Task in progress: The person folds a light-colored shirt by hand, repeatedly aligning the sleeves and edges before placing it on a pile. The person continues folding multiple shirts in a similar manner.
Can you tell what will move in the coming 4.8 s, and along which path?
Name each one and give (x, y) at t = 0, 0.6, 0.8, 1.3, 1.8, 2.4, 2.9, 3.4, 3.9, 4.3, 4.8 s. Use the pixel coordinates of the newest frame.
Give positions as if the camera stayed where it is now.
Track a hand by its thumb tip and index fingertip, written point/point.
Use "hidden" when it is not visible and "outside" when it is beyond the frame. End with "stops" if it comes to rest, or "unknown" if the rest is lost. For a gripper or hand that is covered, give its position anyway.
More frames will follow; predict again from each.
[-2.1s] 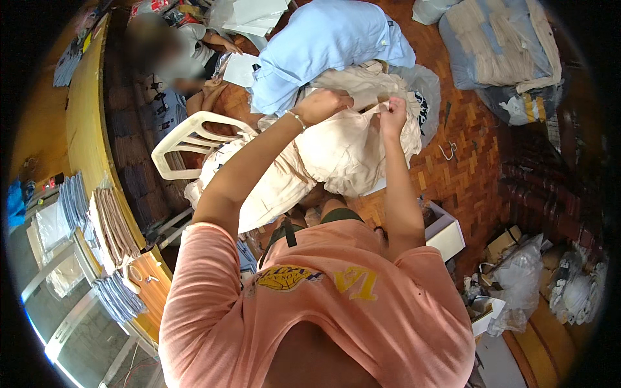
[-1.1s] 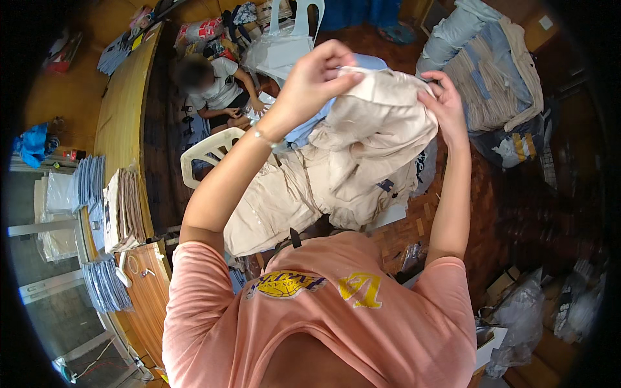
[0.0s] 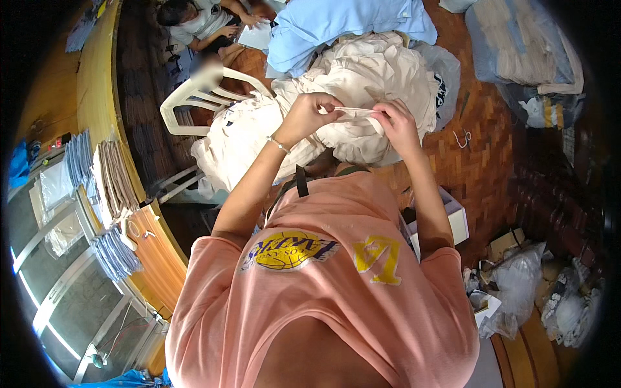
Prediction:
cream shirt: (359, 112) (353, 111) (351, 112) (348, 114) (360, 97) (351, 103) (347, 95) (331, 97) (221, 128) (199, 137) (217, 140)
left hand: (337, 114)/(340, 108) (328, 134)/(334, 127) (327, 133)/(333, 126) (327, 132)/(330, 125) (326, 117)/(331, 107) (318, 106)/(314, 116) (276, 119)/(284, 119) (271, 116)/(279, 121) (139, 164)/(143, 148) (119, 159)/(121, 153) (183, 184)/(182, 175)
right hand: (374, 115)/(379, 109) (362, 138)/(366, 134) (361, 138)/(365, 134) (360, 138)/(364, 134) (384, 99)/(387, 92) (376, 92)/(382, 88) (446, 77)/(452, 77) (419, 77)/(417, 76) (363, 43)/(373, 11) (262, 30)/(262, 22) (312, 113)/(310, 107)

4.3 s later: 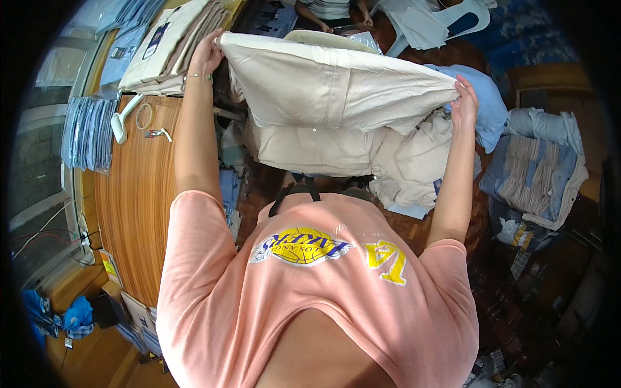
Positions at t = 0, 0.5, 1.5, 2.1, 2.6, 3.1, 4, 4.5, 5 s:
cream shirt: (335, 89) (313, 99) (373, 124) stops
cream shirt: (408, 150) (408, 150) (436, 158) (447, 162) (432, 161) (436, 160) (454, 172) (489, 169) (504, 175)
left hand: (223, 28)/(226, 26) (236, 114)/(242, 104) (427, 138)/(426, 129) (429, 154)/(427, 152) (406, 164)/(406, 158) (430, 173)/(428, 172) (453, 161)/(460, 164) (493, 144)/(492, 138) (537, 169)/(534, 158)
right hand: (459, 83)/(459, 78) (406, 144)/(407, 139) (437, 169)/(438, 174) (443, 168)/(446, 168) (432, 162)/(433, 166) (439, 171)/(439, 174) (445, 169)/(447, 166) (507, 169)/(509, 165) (534, 182)/(542, 178)

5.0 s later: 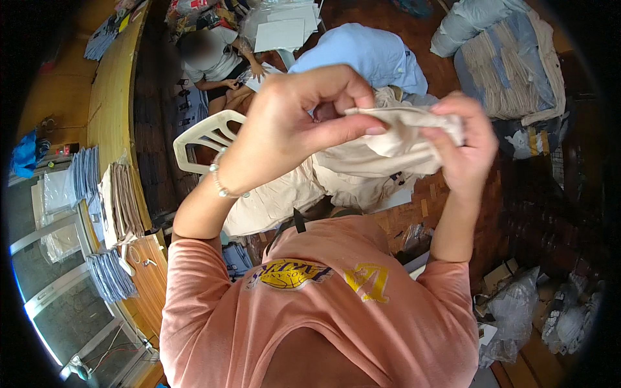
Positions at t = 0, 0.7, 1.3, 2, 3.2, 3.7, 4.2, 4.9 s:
cream shirt: (383, 145) (361, 155) (355, 154) (353, 155) (356, 148) (351, 151) (323, 155) (244, 203)
left hand: (372, 124)/(358, 110) (343, 150)/(345, 144) (338, 160)/(339, 156) (338, 163)/(336, 159) (332, 179)/(334, 190) (287, 179)/(300, 179) (264, 174)/(274, 170) (154, 213)/(163, 205)
right hand: (413, 133)/(425, 112) (374, 154)/(375, 149) (368, 165)/(371, 161) (366, 169)/(368, 164) (431, 138)/(430, 139) (414, 123)/(419, 124) (391, 140)/(391, 140) (391, 128)/(377, 124)

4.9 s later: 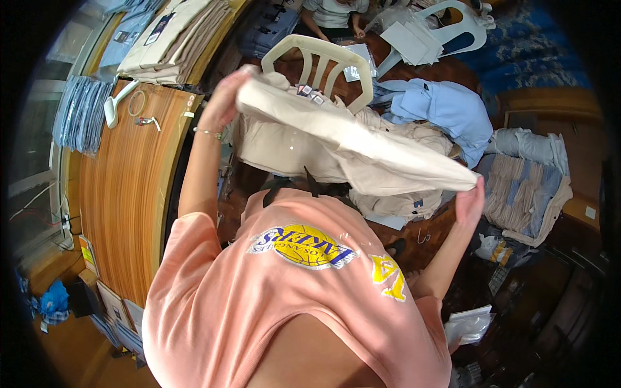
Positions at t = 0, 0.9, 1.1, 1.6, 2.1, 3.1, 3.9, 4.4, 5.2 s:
cream shirt: (354, 141) (310, 134) (320, 130) stops
cream shirt: (398, 199) (398, 199) (398, 199) (444, 165) (447, 166) (461, 175) (427, 159) (441, 169) (430, 168)
left hand: (245, 70)/(256, 72) (215, 141)/(214, 142) (247, 140)/(238, 135) (392, 151)/(398, 140) (397, 156)/(395, 155) (390, 174)/(390, 165) (391, 153)/(384, 147) (360, 146)/(366, 134) (391, 158)/(397, 153)
right hand: (485, 179)/(478, 170) (369, 174)/(375, 170) (388, 182)/(393, 179) (437, 202)/(438, 199) (437, 181)/(447, 174) (460, 229)/(460, 228) (419, 166)/(419, 165) (404, 186)/(394, 179) (412, 173)/(413, 172)

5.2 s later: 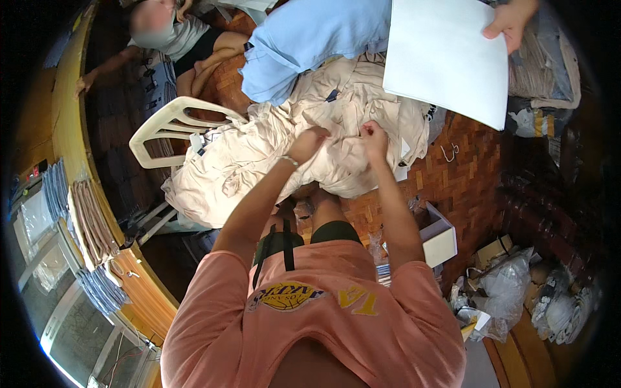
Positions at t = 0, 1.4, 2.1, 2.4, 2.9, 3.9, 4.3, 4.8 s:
cream shirt: (340, 145) (351, 118) (334, 132) (338, 148) (322, 158) (306, 158) (334, 97) (339, 136)
left hand: (319, 135)/(322, 123) (273, 114)/(254, 94) (319, 138)/(299, 133) (313, 156)/(305, 146) (298, 177)/(298, 170) (299, 224)/(301, 213) (233, 45)/(206, 9) (303, 137)/(276, 137)
right hand: (363, 128)/(364, 126) (448, 140)/(440, 120) (366, 140)/(367, 126) (360, 163)/(360, 153) (346, 176)/(347, 170) (342, 204)/(342, 186) (358, 121)/(346, 115) (401, 152)/(396, 147)

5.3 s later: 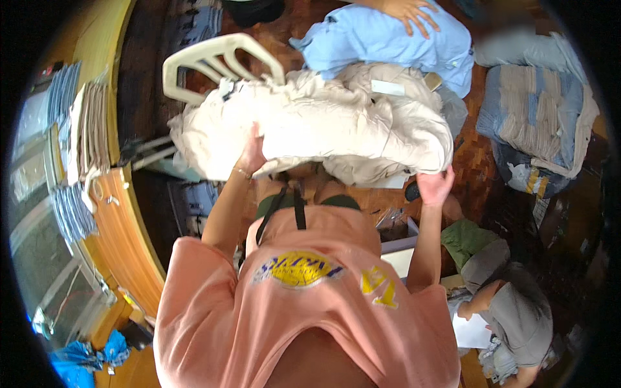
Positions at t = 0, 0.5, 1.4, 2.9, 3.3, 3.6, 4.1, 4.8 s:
cream shirt: (344, 126) (276, 140) (262, 131) (240, 119) stops
cream shirt: (388, 87) (388, 87) (388, 87) (376, 122) (400, 119) (406, 126) (412, 134) (419, 144)
left hand: (269, 122)/(285, 125) (145, 162)/(152, 155) (197, 162)/(198, 166) (314, 131)/(317, 123) (374, 163)/(380, 144) (378, 142)/(379, 136) (409, 150)/(416, 151) (439, 73)/(438, 75)
right hand: (450, 164)/(439, 148) (414, 115)/(400, 105) (323, 131)/(326, 126) (399, 151)/(401, 151) (398, 151)/(401, 158) (400, 170)/(399, 169) (382, 156)/(383, 163) (445, 153)/(445, 144)

